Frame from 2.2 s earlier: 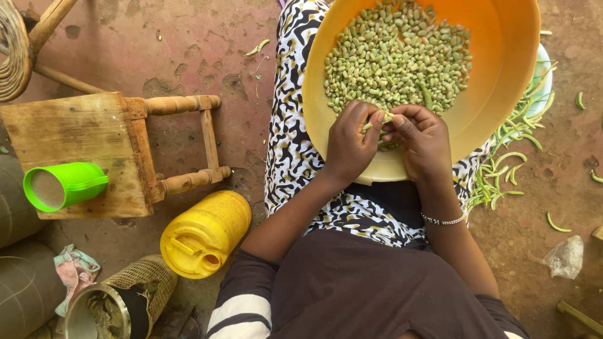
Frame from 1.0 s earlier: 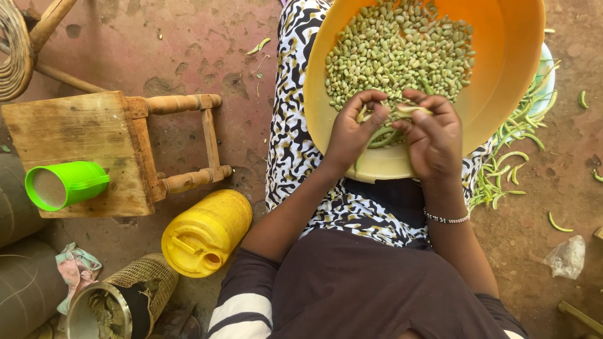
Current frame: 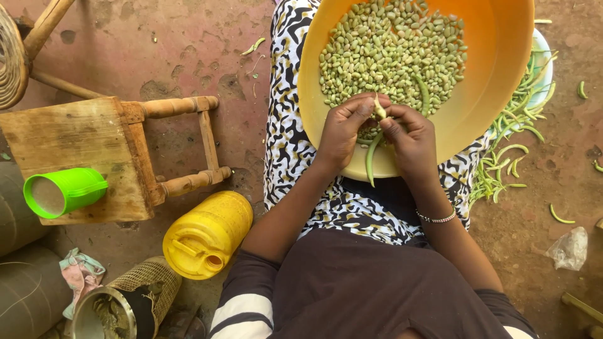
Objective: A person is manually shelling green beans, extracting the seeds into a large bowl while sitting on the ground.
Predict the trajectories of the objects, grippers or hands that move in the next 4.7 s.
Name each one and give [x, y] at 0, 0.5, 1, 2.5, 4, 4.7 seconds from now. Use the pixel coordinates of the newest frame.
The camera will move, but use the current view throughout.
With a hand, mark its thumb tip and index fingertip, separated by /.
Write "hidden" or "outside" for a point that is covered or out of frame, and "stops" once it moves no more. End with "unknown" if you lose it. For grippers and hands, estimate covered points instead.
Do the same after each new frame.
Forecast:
pale yellow-green bean pod: [380, 109] [386, 116] [401, 105] [409, 102] [397, 116] [390, 116]
left hand: [372, 101]/[385, 99] [381, 112]/[385, 112] [385, 110]/[386, 104] [388, 114]/[388, 103] [372, 108]/[369, 107] [388, 126]/[369, 109]
right hand: [381, 118]/[379, 113] [390, 112]/[394, 107] [403, 105]/[406, 107] [414, 98]/[405, 97] [378, 124]/[386, 115] [392, 108]/[396, 105]

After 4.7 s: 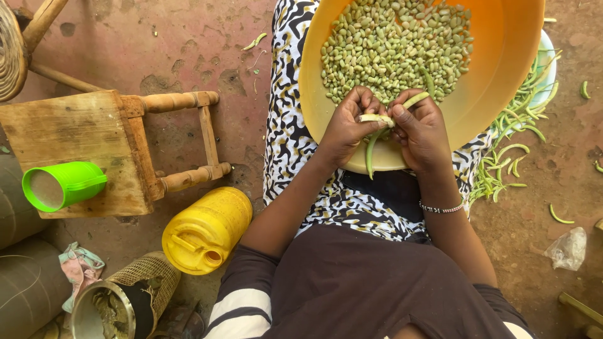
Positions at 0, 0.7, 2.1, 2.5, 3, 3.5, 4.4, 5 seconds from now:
pale yellow-green bean pod: [392, 113] [385, 122] [397, 110] [392, 106] [393, 99] [411, 117] hidden hidden
left hand: [390, 122]/[371, 105] [357, 94]/[367, 92] [387, 110]/[391, 115] [376, 102]/[381, 110] [386, 105]/[383, 113] [400, 125]/[397, 128] [404, 149]/[418, 107] [383, 133]/[386, 108]
right hand: [394, 105]/[397, 102] [383, 111]/[376, 118] [412, 98]/[401, 93] [402, 101]/[394, 94] [388, 108]/[397, 83] [420, 93]/[417, 88] [417, 110]/[396, 102] [484, 182]/[494, 176]

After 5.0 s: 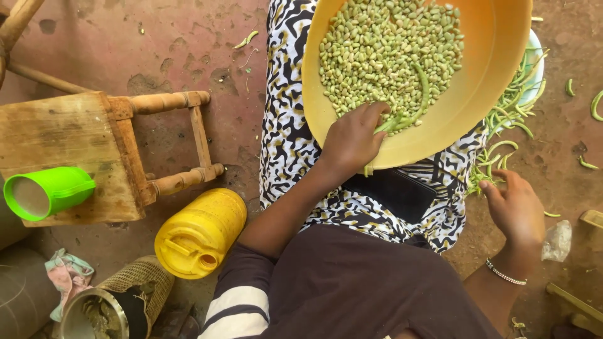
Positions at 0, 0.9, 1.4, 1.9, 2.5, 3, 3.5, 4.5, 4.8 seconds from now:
curved green bean pod: hidden [421, 98] [424, 103] [400, 110] [402, 108] [395, 106] [397, 103] [387, 106] [395, 102]
left hand: [383, 134]/[386, 109] [401, 123]/[398, 116] [409, 137]/[416, 133] [356, 97]/[372, 99] [398, 114]/[400, 111] [386, 105]/[387, 110] [386, 110]/[385, 112] [390, 106]/[388, 106] [380, 97]/[387, 91]
right hand: [483, 181]/[492, 174] [439, 93]/[432, 87] [431, 93]/[421, 91] [404, 105]/[394, 104] [414, 102]/[407, 91] [401, 103]/[398, 92] [406, 99]/[411, 84] [392, 109]/[410, 99] [402, 109]/[420, 101]

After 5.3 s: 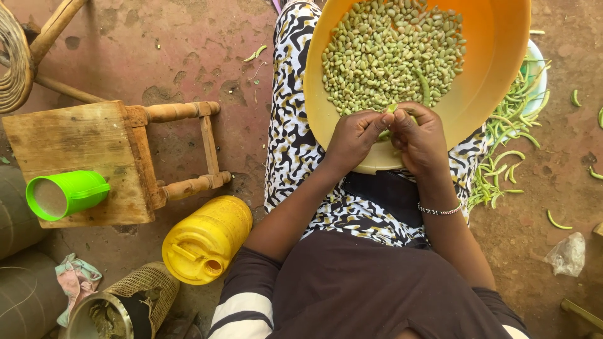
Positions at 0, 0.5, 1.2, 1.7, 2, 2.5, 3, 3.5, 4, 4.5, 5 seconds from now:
curved green bean pod: [391, 110] [400, 125] [393, 115] [385, 104] [393, 112] [392, 111] [387, 104] [382, 111] [394, 105] [392, 105] [496, 180]
left hand: [387, 115]/[388, 134] [398, 125]/[401, 141] [382, 104]/[390, 118] [374, 100]/[383, 99] [383, 110]/[386, 113] [383, 106]/[386, 104] [377, 104]/[380, 102] [379, 103]/[374, 95] [389, 111]/[384, 96] [385, 108]/[380, 92] [389, 140]/[389, 120]
right hand: [398, 111]/[391, 111] [403, 114]/[396, 123] [386, 115]/[392, 119] [403, 113]/[405, 105] [392, 112]/[390, 107] [399, 110]/[395, 109] [375, 118]/[381, 114] [386, 114]/[378, 121] [393, 112]/[400, 107] [387, 123]/[396, 108] [494, 174]/[504, 178]

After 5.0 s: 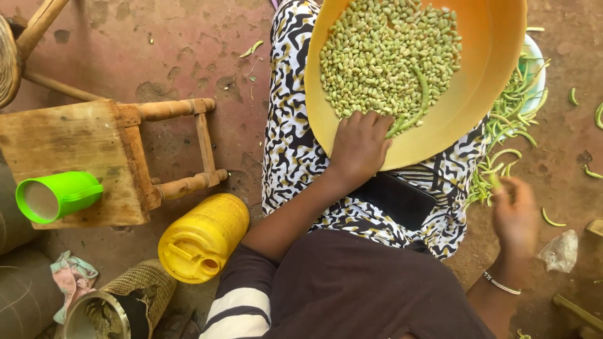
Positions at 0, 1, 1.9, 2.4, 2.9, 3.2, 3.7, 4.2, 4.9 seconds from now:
slender green bean pod: hidden [411, 103] [407, 101] [396, 103] [395, 103] [395, 106] [383, 105] [381, 115] [381, 111]
left hand: [389, 141]/[389, 121] [393, 117]/[394, 111] [396, 120]/[399, 117] [373, 105]/[380, 114] [393, 122]/[385, 109] [378, 106]/[385, 113] [382, 109]/[380, 119] [388, 113]/[391, 113] [385, 109]/[385, 109]
right hand: [494, 176]/[503, 180] [411, 100]/[406, 97] [404, 100]/[400, 92] [394, 105]/[390, 99] [403, 98]/[399, 94] [403, 101]/[392, 104] [403, 99]/[394, 95] [400, 103]/[400, 98] [396, 103]/[396, 101]

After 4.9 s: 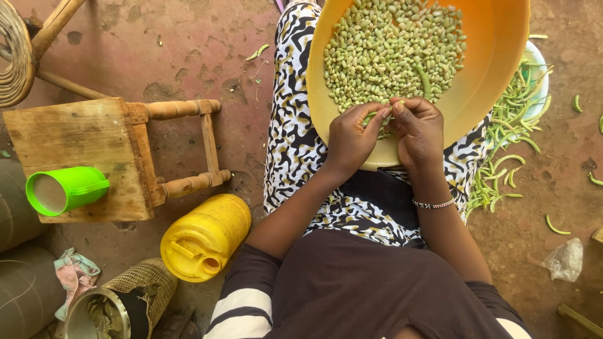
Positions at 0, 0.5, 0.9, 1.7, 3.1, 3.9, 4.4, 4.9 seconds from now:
slender green bean pod: [383, 112] [385, 111] [386, 106] [396, 105] [415, 111] [420, 108] [418, 108] [415, 113]
left hand: [386, 109]/[386, 109] [379, 104]/[381, 105] [375, 102]/[379, 103] [385, 113]/[394, 107] [392, 112]/[393, 115] [388, 108]/[387, 104] [376, 99]/[375, 118] [381, 108]/[388, 121]
right hand: [398, 105]/[397, 103] [401, 99]/[395, 97] [381, 114]/[384, 98] [399, 106]/[404, 93] [399, 106]/[395, 109] [396, 101]/[398, 107] [402, 99]/[412, 101] [393, 109]/[406, 109]

